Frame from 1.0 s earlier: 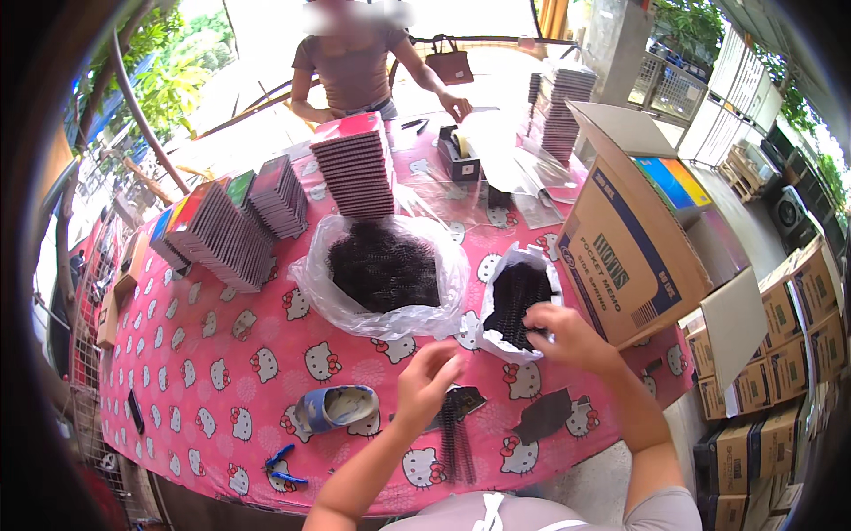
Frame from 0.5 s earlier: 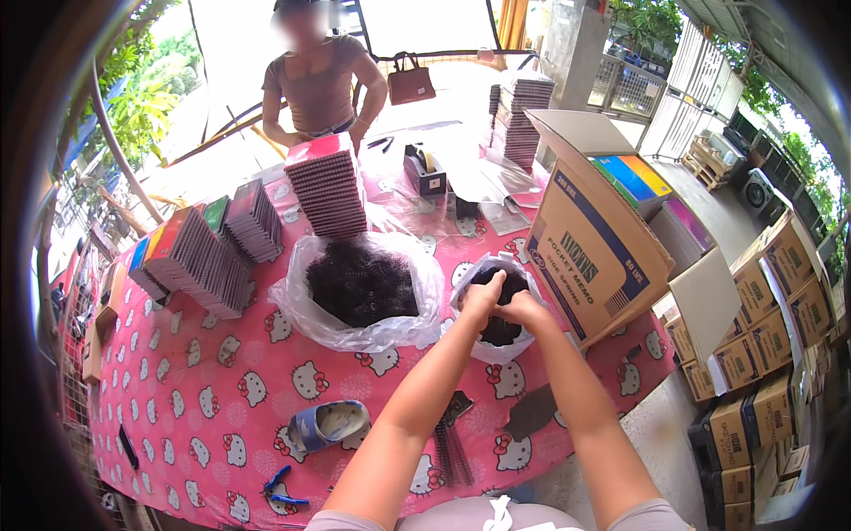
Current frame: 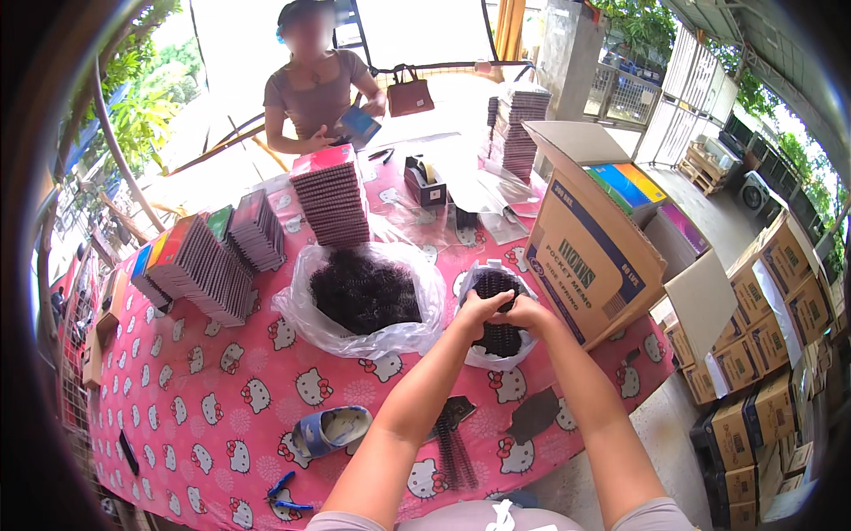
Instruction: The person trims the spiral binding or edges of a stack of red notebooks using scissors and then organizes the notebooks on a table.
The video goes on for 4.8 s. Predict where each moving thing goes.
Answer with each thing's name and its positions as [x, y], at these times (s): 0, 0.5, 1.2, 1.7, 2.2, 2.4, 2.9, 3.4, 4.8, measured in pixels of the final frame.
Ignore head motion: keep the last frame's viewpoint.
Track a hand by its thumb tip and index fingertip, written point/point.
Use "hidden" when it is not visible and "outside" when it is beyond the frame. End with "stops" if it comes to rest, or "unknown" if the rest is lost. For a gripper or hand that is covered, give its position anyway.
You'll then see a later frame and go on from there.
bundle of black spiral coils: [497, 303] [493, 302] [505, 283] [496, 283] [492, 306] [500, 297] [489, 390] [451, 439] [430, 471]
left hand: [515, 291]/[482, 293] [506, 300]/[486, 307] [518, 283]/[492, 261] [511, 277]/[485, 269] [499, 293]/[478, 291] [515, 299]/[479, 278] [503, 420]/[456, 368] [464, 463]/[424, 426] [413, 432]/[409, 406]
right hand: [489, 319]/[500, 303] [488, 319]/[497, 314] [502, 305]/[504, 261] [494, 297]/[501, 264] [488, 310]/[488, 295] [494, 320]/[504, 281] [479, 430]/[488, 357] [447, 485]/[461, 409] [436, 462]/[413, 449]

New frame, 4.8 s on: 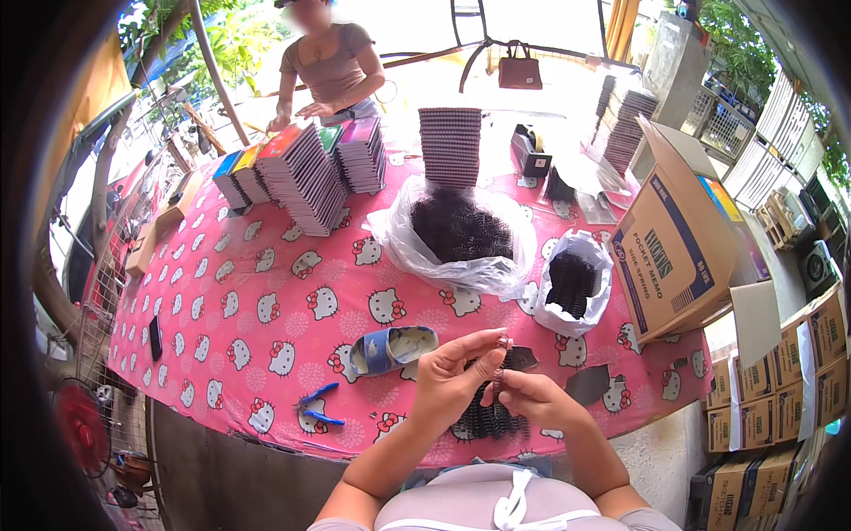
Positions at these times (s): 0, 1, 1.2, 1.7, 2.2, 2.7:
blue slide sandal: [394, 349] [394, 349] [394, 349] [394, 349] [388, 347] [426, 304]
left hand: [496, 354]/[498, 329] [470, 401]/[442, 379] [417, 401]/[400, 389] [421, 400]/[418, 395] [424, 396]/[420, 392] [432, 389]/[431, 385]
right hand: [498, 397]/[480, 379] [526, 383]/[539, 366] [529, 338]/[535, 322] [517, 291]/[525, 269] [416, 358]/[412, 345] [462, 325]/[459, 309]

